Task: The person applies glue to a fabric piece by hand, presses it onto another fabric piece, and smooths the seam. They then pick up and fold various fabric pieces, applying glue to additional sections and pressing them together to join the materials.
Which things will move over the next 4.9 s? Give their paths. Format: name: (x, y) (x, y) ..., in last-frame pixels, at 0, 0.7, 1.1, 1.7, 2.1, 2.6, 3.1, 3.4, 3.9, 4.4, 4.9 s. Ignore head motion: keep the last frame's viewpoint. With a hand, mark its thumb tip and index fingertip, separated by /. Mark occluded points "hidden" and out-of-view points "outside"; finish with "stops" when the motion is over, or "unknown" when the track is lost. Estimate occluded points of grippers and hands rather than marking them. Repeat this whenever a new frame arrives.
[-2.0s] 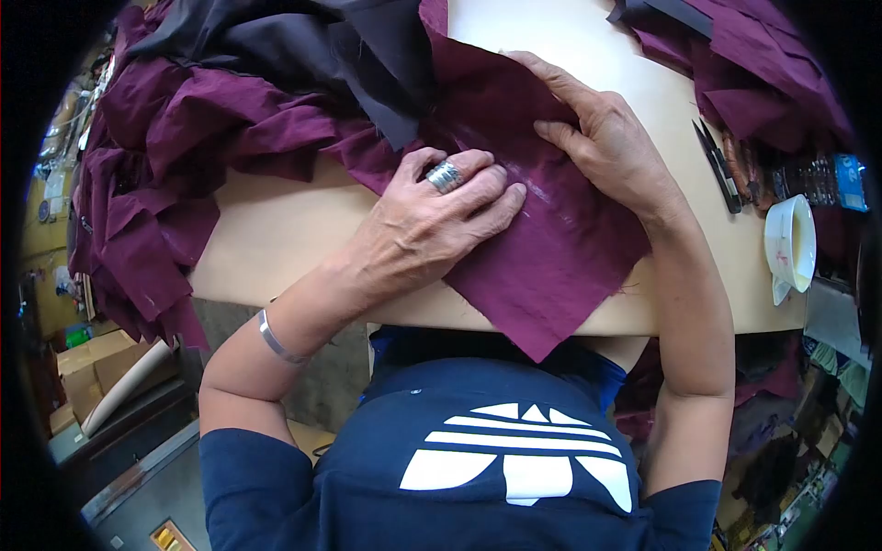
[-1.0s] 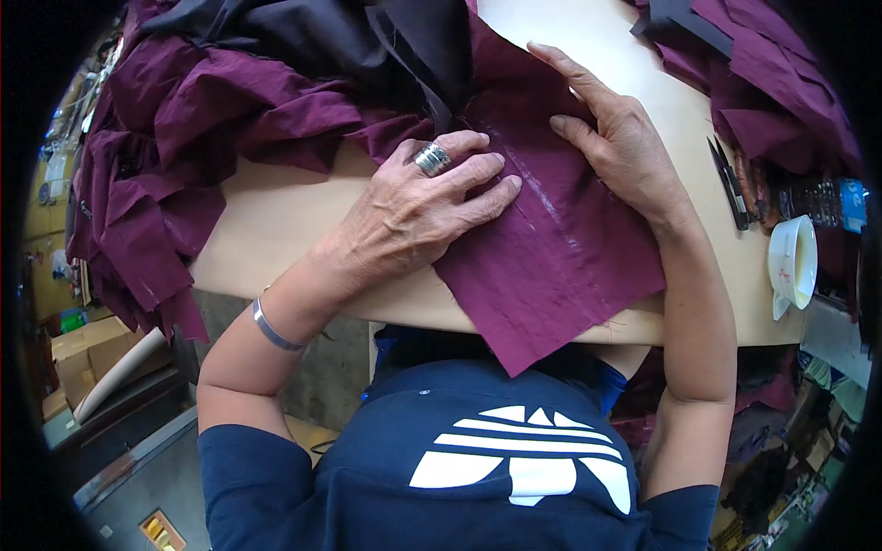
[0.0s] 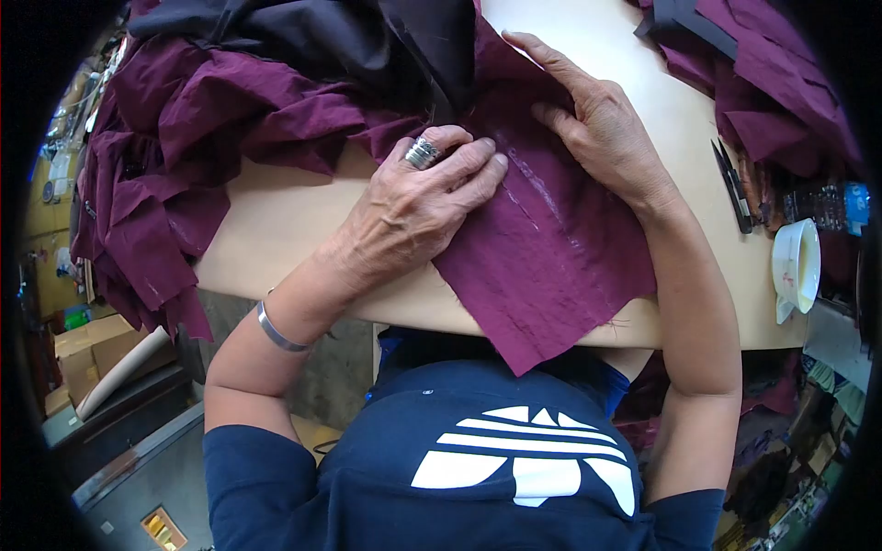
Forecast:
maroon garment with dark gray lining: (413, 117) (403, 109) (389, 107) (388, 100) (385, 95) (391, 81) (398, 83) (400, 86) (380, 79) (388, 83) (398, 78)
left hand: (455, 193)/(503, 161) (448, 191)/(495, 149) (448, 191)/(492, 154) (403, 150)/(421, 131) (432, 135)/(423, 110) (456, 94)/(435, 89) (456, 98)/(437, 77) (455, 99)/(437, 78) (454, 90)/(432, 75) (449, 82)/(433, 70) (447, 84)/(435, 76)
right hand: (539, 109)/(511, 34) (537, 106)/(509, 34) (563, 124)/(527, 42) (521, 201)/(460, 170) (522, 190)/(469, 161) (514, 194)/(481, 170) (509, 188)/(461, 157) (503, 185)/(452, 146) (508, 185)/(489, 167) (506, 182)/(475, 154) (504, 185)/(464, 150)

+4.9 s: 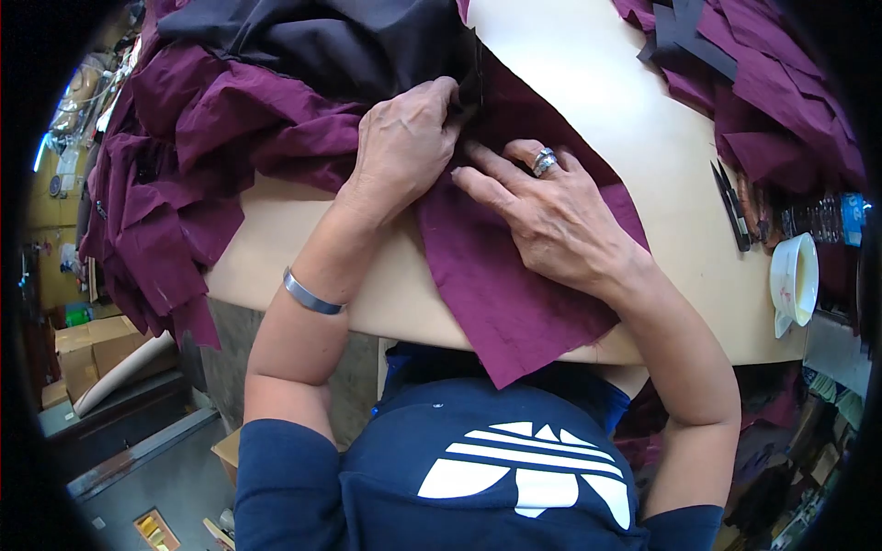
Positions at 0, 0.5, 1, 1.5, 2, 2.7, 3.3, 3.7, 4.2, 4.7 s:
maroon garment with dark gray lining: (413, 103) (403, 104) (411, 118) (423, 120) (427, 134) (445, 136) (441, 144) (408, 118) (398, 119) (400, 120)
left hand: (459, 109)/(448, 102) (460, 111)/(446, 100) (497, 163)/(465, 115) (496, 177)/(471, 141) (539, 333)/(555, 245) (556, 168)/(561, 170) (559, 219)/(560, 181) (539, 153)/(542, 142) (529, 122)/(539, 114) (527, 130)/(541, 121)
right hand: (512, 210)/(475, 175) (532, 228)/(469, 190) (567, 307)/(534, 271) (586, 372)/(578, 359) (692, 61)/(691, 6) (644, 82)/(640, 39) (635, 84)/(636, 52) (667, 65)/(667, 40) (570, 150)/(563, 62) (538, 149)/(549, 54)

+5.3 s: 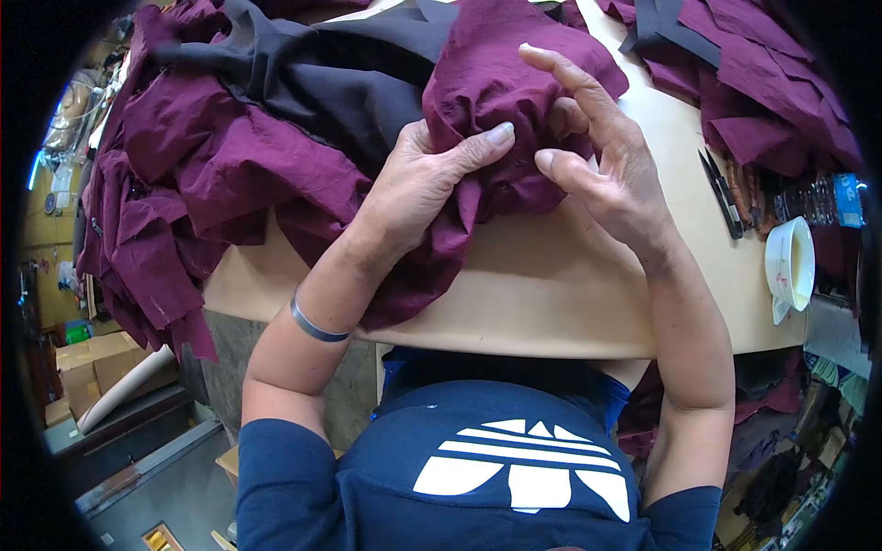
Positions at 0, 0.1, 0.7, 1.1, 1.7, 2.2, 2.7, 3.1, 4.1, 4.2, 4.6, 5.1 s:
maroon garment with dark gray lining: (386, 124) (386, 124) (402, 103) (560, 66) (398, 105) (629, 63) (442, 94) (461, 94) (420, 98) stops
right hand: (544, 152)/(530, 49) (536, 148)/(528, 48) (563, 115)/(576, 31) (669, 60)/(714, 30) (590, 96)/(607, 39) (643, 82)/(648, 34) (646, 73)/(646, 45) (605, 95)/(631, 33) (502, 407)/(414, 343) (507, 408)/(417, 340) (517, 429)/(425, 364) (541, 472)/(449, 422)

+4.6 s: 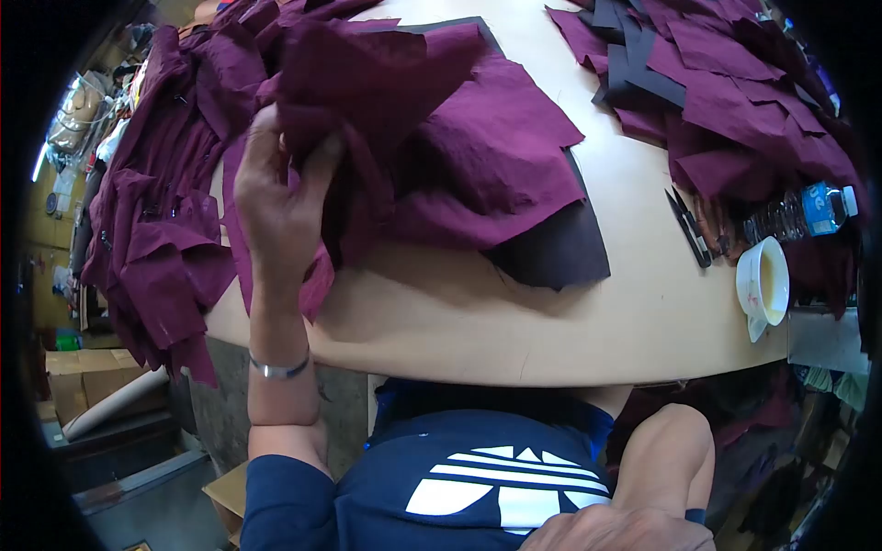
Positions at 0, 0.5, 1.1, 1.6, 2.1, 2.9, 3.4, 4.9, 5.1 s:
maroon garment with dark gray lining: (413, 158) (412, 152) (395, 163) (392, 174) (397, 160) (423, 159) (440, 169) (401, 189) (396, 199)
left hand: (347, 145)/(323, 101) (437, 184)/(455, 161) (381, 140)/(391, 126) (391, 146)/(405, 125) (369, 127)/(386, 120) (473, 232)/(464, 187) (458, 249)/(458, 228) (423, 303)/(441, 285) (423, 307)/(446, 285)
right hand: (479, 413)/(413, 368) (499, 448)/(430, 411) (483, 447)/(410, 424) outside/(371, 496) (548, 147)/(577, 82) (608, 126)/(621, 84) (639, 126)/(650, 88) (599, 150)/(596, 116) (607, 126)/(622, 96)

